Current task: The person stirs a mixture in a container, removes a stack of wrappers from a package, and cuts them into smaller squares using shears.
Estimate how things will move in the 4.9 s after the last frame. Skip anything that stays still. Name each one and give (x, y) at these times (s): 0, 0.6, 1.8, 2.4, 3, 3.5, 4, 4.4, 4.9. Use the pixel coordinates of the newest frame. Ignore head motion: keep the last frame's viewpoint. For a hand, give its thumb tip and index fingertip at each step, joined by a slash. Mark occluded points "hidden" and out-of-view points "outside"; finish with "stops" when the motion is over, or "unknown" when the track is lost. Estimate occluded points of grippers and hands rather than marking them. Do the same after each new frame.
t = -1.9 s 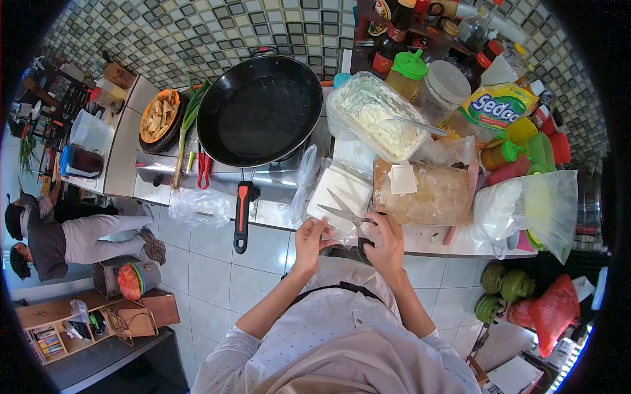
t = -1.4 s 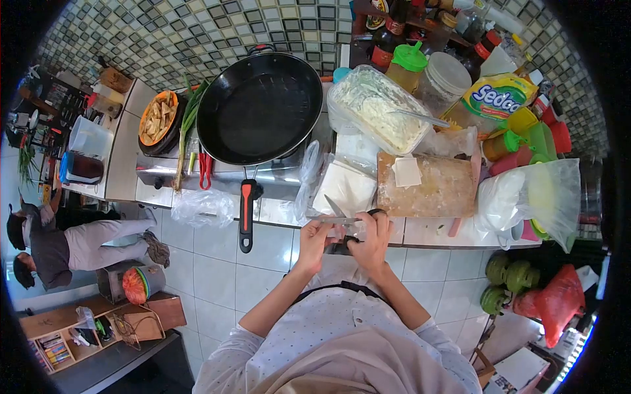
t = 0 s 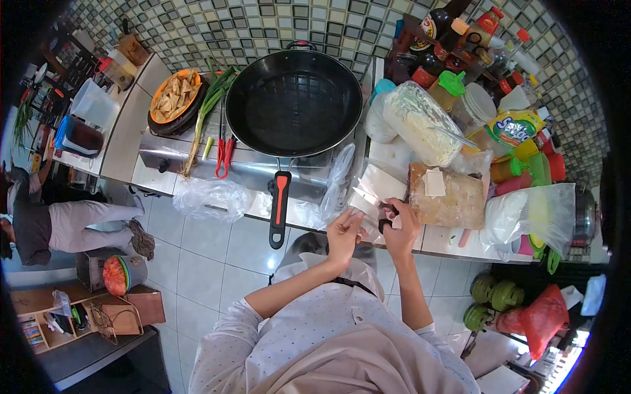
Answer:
black-handled kitchen shears: (383, 209) (467, 213) (463, 207) stops
left hand: (357, 217)/(357, 208) (373, 220)/(373, 220) (375, 215)/(373, 223) (377, 217)/(375, 223) (374, 215)/(374, 223) (366, 222)/(365, 231) (364, 223)/(365, 235) (365, 224)/(366, 236) (352, 217)/(354, 222)
right hand: (386, 218)/(389, 203) (468, 229)/(474, 219) (376, 249)/(382, 226) (369, 251)/(381, 225) (366, 253)/(381, 230) (367, 256)/(375, 237) (381, 238)/(381, 226) (373, 221)/(373, 214) (371, 216)/(373, 212)

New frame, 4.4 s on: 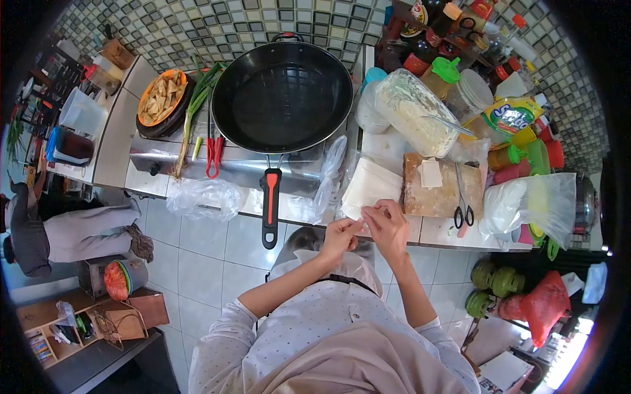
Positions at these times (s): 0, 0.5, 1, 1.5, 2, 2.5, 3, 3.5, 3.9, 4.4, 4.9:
thin stack of white wrappers: (370, 195) (369, 194) (370, 191) (370, 193) (361, 226) (382, 233) (425, 224) (474, 223) (463, 213) (465, 211) (448, 193)
left hand: (360, 219)/(361, 231) (346, 212)/(348, 217) (332, 208)/(331, 209) (331, 204)/(331, 206) (318, 205)/(323, 203) (347, 210)/(366, 206) (414, 223)/(413, 213) (467, 217)/(472, 211) (461, 195)/(456, 192) (459, 197)/(457, 197) (449, 182)/(441, 177)
right hand: (368, 215)/(368, 209) (365, 211)/(367, 206) (356, 222)/(351, 211) (361, 226)/(356, 218) (356, 249)/(356, 247) (405, 227)/(410, 222) (445, 235)/(454, 231) (480, 228)/(489, 228) (478, 212)/(480, 208) (482, 204)/(480, 197) (472, 221)/(478, 213)

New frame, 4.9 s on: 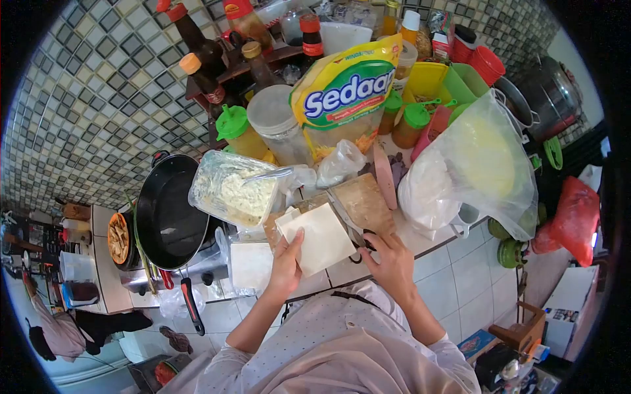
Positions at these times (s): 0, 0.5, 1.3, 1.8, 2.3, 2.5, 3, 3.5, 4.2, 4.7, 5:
black-handled kitchen shears: (353, 229) (378, 266) (384, 299) (371, 293) (370, 293) (369, 292) (369, 293) (369, 291) stops
thin stack of white wrappers: (317, 238) (341, 240) (342, 244) (343, 242) (342, 242) (342, 242) (342, 243) (343, 245) (343, 248) stops
left hand: (302, 231)/(305, 223) (328, 235)/(326, 224) (340, 270)/(345, 267) (347, 267)/(350, 265) stops
right hand: (364, 251)/(370, 237) (381, 281)/(390, 261) (381, 329)/(381, 310) (364, 320)/(365, 304) (362, 318)/(366, 302) (361, 318)/(365, 300) (361, 318)/(364, 300) (360, 318)/(366, 300) (358, 317)/(364, 300) (356, 315)/(363, 298) (355, 313)/(362, 296)

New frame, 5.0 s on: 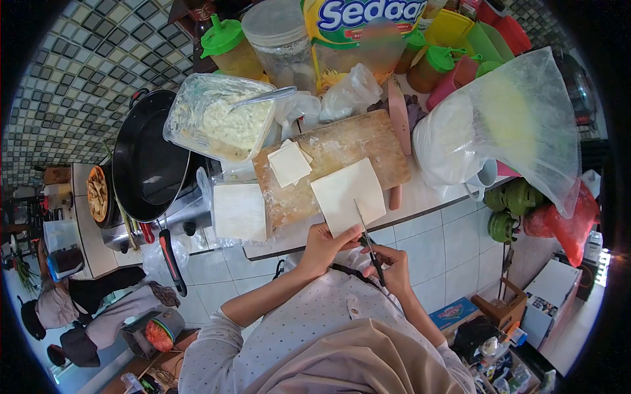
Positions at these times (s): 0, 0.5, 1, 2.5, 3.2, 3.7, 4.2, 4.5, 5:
black-handled kitchen shears: (369, 242) (367, 239) (368, 240) (362, 225) (362, 220) (352, 209) (408, 190) stops
thin stack of white wrappers: (348, 197) (346, 197) (346, 200) (346, 196) (344, 197) (326, 206) (322, 214) (343, 180) (354, 186)
left hand: (355, 227)/(357, 226) (354, 229)/(357, 229) (342, 215)/(348, 223) (342, 213)/(348, 219) (341, 215)/(348, 220) (334, 215)/(343, 218) (330, 224)/(337, 222) (347, 200)/(361, 206) (354, 206)/(362, 215)
right hand: (358, 273)/(365, 252) (357, 271)/(366, 249) (357, 272)/(365, 252) (352, 255)/(360, 239) (352, 249)/(361, 230) (344, 237)/(354, 221) (384, 206)/(402, 191) (382, 208)/(393, 191) (385, 205)/(389, 194)

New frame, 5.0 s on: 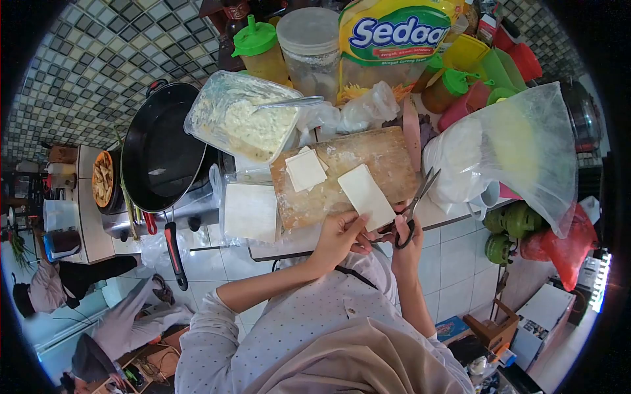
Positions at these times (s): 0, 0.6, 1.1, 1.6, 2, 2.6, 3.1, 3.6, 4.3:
black-handled kitchen shears: (413, 204) (413, 228) (412, 266) (386, 257) (412, 216) (377, 222) (380, 219) (414, 191) (394, 252)
thin stack of white wrappers: (366, 197) (368, 227) (364, 239) (360, 238) (359, 253) (356, 254) (356, 262) (355, 221) (349, 222)
left hand: (365, 215)/(371, 225) (355, 217)/(379, 219) (348, 194)/(383, 213) (339, 199)/(380, 217) (351, 214)/(383, 240) (351, 216)/(378, 245) (360, 221)/(384, 251) (328, 218)/(351, 225) (336, 230)/(345, 238)
right hand: (394, 217)/(397, 207) (386, 244)/(396, 233) (373, 276)/(415, 240) (363, 274)/(385, 241) (379, 236)/(400, 218) (375, 243)/(383, 224) (375, 240)/(383, 222) (382, 216)/(398, 205) (379, 276)/(391, 258)

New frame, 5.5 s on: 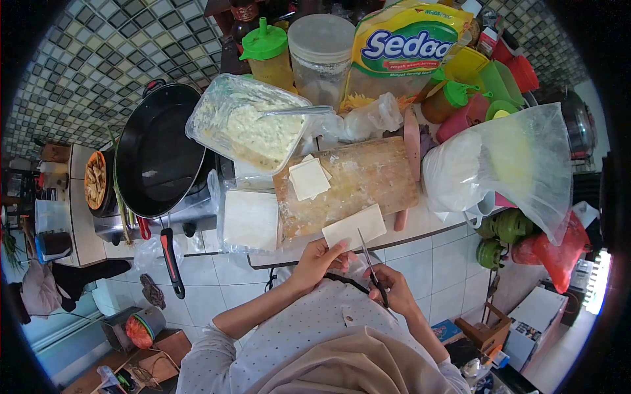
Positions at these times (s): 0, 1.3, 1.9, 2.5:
black-handled kitchen shears: (371, 268) (363, 254) (361, 248) (360, 238)
thin stack of white wrappers: (354, 229) (345, 220) (337, 221) (330, 225)
left hand: (343, 242)/(351, 251) (336, 235)/(343, 244) (335, 234)/(340, 245) (332, 232)/(338, 241)
right hand: (365, 296)/(366, 276) (353, 282)/(361, 268) (351, 275)/(361, 260) (355, 264)/(363, 253)

